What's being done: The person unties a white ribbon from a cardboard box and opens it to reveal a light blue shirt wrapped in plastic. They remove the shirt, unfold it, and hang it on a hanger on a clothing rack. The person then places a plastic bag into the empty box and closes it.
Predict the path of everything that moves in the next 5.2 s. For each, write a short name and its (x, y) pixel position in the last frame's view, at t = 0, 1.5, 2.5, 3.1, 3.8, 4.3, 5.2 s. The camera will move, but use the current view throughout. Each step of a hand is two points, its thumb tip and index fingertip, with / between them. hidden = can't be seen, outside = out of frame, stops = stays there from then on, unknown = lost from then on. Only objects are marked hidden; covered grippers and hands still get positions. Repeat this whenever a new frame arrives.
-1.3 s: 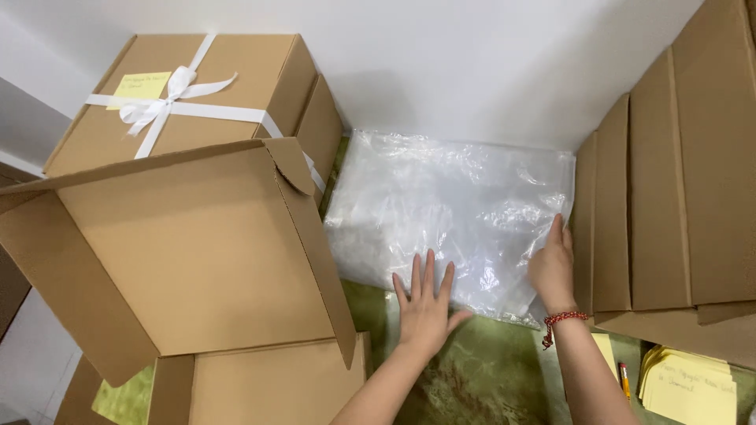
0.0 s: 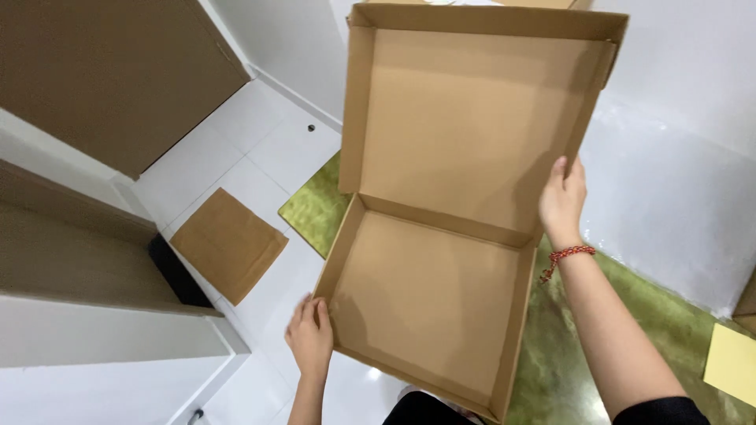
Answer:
plain brown cardboard box: (446, 230) outside outside outside outside outside (272, 417)
left hand: (323, 303)/(328, 298) (189, 287)/(216, 242) (292, 296)/(313, 290) (248, 306)/(289, 290) (173, 339)/(217, 284) (163, 349)/(221, 290) (237, 310)/(242, 265)
right hand: (564, 156)/(564, 145) (711, 287)/outside (560, 382)/(542, 357) (596, 392)/(563, 354) outside/(627, 349) outside/(644, 384) (568, 351)/(620, 329)

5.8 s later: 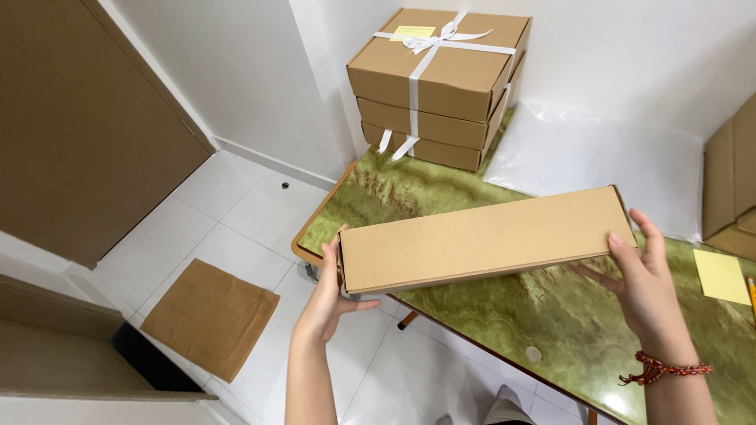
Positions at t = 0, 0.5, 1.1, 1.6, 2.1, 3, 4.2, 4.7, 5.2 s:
plain brown cardboard box: (484, 240) (611, 251) outside outside outside outside hidden hidden hidden
brown cardboard gift box: (437, 61) (437, 61) (437, 61) (437, 61) (437, 61) (437, 61) (437, 59) (471, 154) (532, 254)
left hand: (325, 242)/(347, 227) (492, 269)/(472, 225) outside outside outside (487, 185)/(483, 169) (393, 154)/(390, 148) (356, 143)/(350, 141) (459, 251)/(446, 222)
right hand: (614, 239)/(628, 212) outside unknown

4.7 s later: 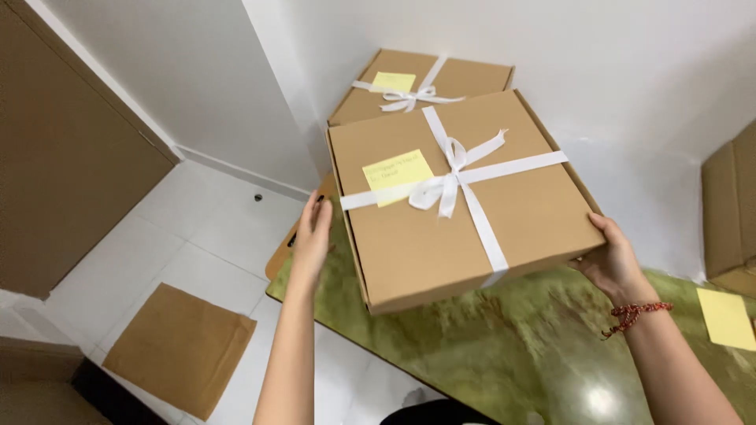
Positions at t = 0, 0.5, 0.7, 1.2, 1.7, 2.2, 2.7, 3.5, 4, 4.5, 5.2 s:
brown cardboard gift box: (461, 195) (533, 302) (524, 305) (529, 310) (530, 316) (530, 316) (531, 320) (517, 309) (534, 306) stops
yellow handwritten sticky note: (398, 176) (398, 176) (398, 176) (475, 286) (468, 282) (465, 281) (471, 279) outside outside outside outside
left hand: (327, 205)/(321, 193) (452, 312)/(436, 276) (451, 308)/(434, 280) (438, 289)/(435, 278) (444, 293)/(438, 276) (448, 298)/(440, 276) (449, 298)/(439, 277) (640, 343)/(642, 324) outside outside (741, 353)/(751, 339)
right hand: (590, 217)/(582, 218) (666, 351)/(653, 347) (645, 347)/(650, 341) (495, 291)/(499, 285) (499, 283)/(503, 281) (497, 288)/(502, 289) (502, 285)/(504, 284) outside outside outside outside

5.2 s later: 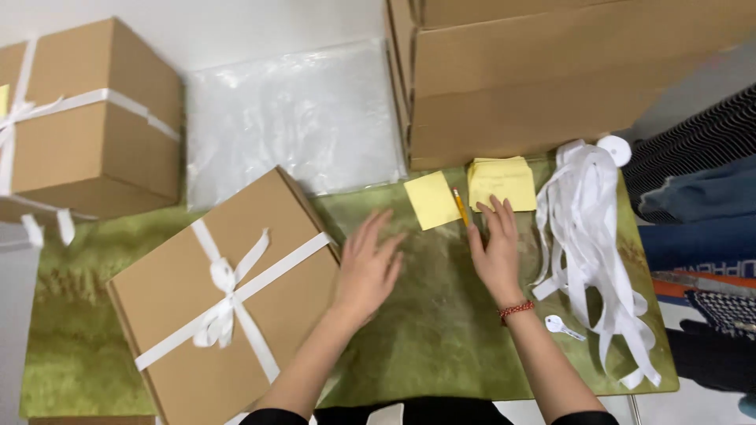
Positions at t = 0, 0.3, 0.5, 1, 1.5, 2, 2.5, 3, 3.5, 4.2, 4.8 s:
brown cardboard gift box: (230, 301) (230, 301) (230, 301) (230, 301) (230, 301) (230, 301) (230, 301) (230, 301) (230, 301) (245, 299) (318, 303)
white ribbon: (232, 297) (232, 297) (232, 297) (227, 304) (220, 308) (209, 316) (233, 301) (312, 255) (291, 268) (250, 290) (194, 263)
left hand: (396, 256)/(401, 238) (219, 337)/(212, 331) (194, 358)/(192, 349) (227, 341)/(216, 341) (215, 349)/(214, 354) (114, 401)/(117, 408) (181, 315)/(184, 302) (276, 232)/(275, 209) (185, 297)/(190, 287) (144, 367)/(149, 363) (24, 313)/(41, 311)
right hand: (470, 226)/(479, 204) (316, 273)/(305, 268) (256, 308)/(252, 296) (230, 282)/(240, 277) (230, 291)/(233, 287) (261, 267)/(264, 264) (237, 343)/(231, 298) (391, 324)/(380, 295) (374, 307)/(383, 288) (335, 295)/(339, 289) (414, 288)/(406, 292)

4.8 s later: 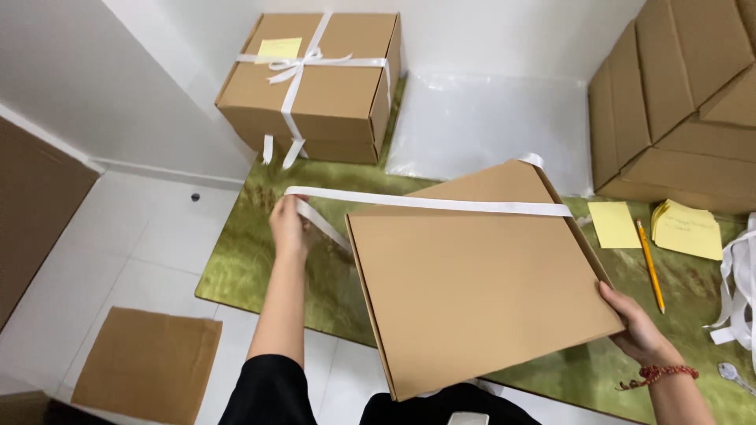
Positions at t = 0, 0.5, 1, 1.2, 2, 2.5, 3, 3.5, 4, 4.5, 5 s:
brown cardboard gift box: (482, 277) (512, 250) (497, 268) (498, 262) (482, 195) (472, 203) stops
white ribbon: (413, 203) (378, 206) (442, 209) (401, 198) (258, 249) (306, 256) (265, 268) (221, 392) outside outside outside
left hand: (292, 195)/(303, 198) (211, 185)/(208, 179) (441, 213)/(444, 209) (379, 215)/(384, 207) (214, 241)/(208, 229) (355, 251)/(356, 243) (235, 292)/(232, 280) outside/(211, 411) outside outside outside
right hand: (600, 284)/(579, 290) (625, 290)/(606, 289) (615, 301)/(595, 298) (617, 296)/(600, 298) (570, 228)/(572, 225) (452, 294)/(449, 279) (438, 284)/(437, 269) (410, 384)/(400, 355) outside outside outside

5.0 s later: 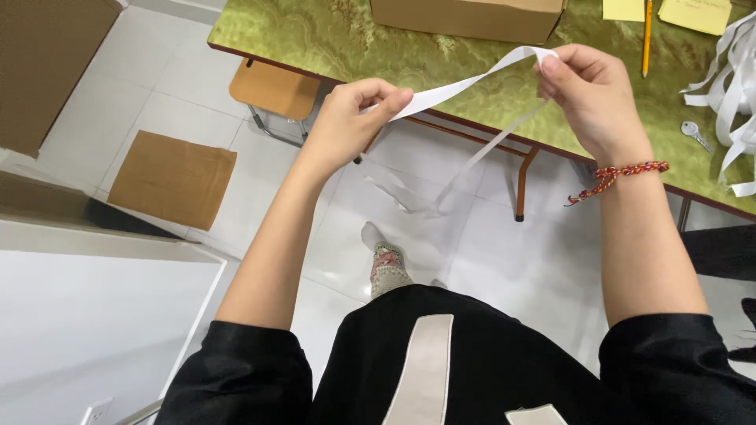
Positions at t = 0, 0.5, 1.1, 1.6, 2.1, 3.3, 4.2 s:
white ribbon: (478, 78) (466, 94) (459, 130) (444, 103) (462, 87) (389, 158) (469, 87)
left hand: (412, 96)/(403, 116) (368, 108)/(363, 124) (439, 95)/(463, 92) (414, 98)/(410, 119) (451, 122)/(488, 131) (292, 131)/(304, 123) (448, 166)/(483, 178)
right hand: (541, 60)/(538, 72) (558, 65)/(558, 77) (452, 111)/(444, 110) (469, 92)/(460, 70) (491, 34)/outside (461, 161)/(441, 132) outside

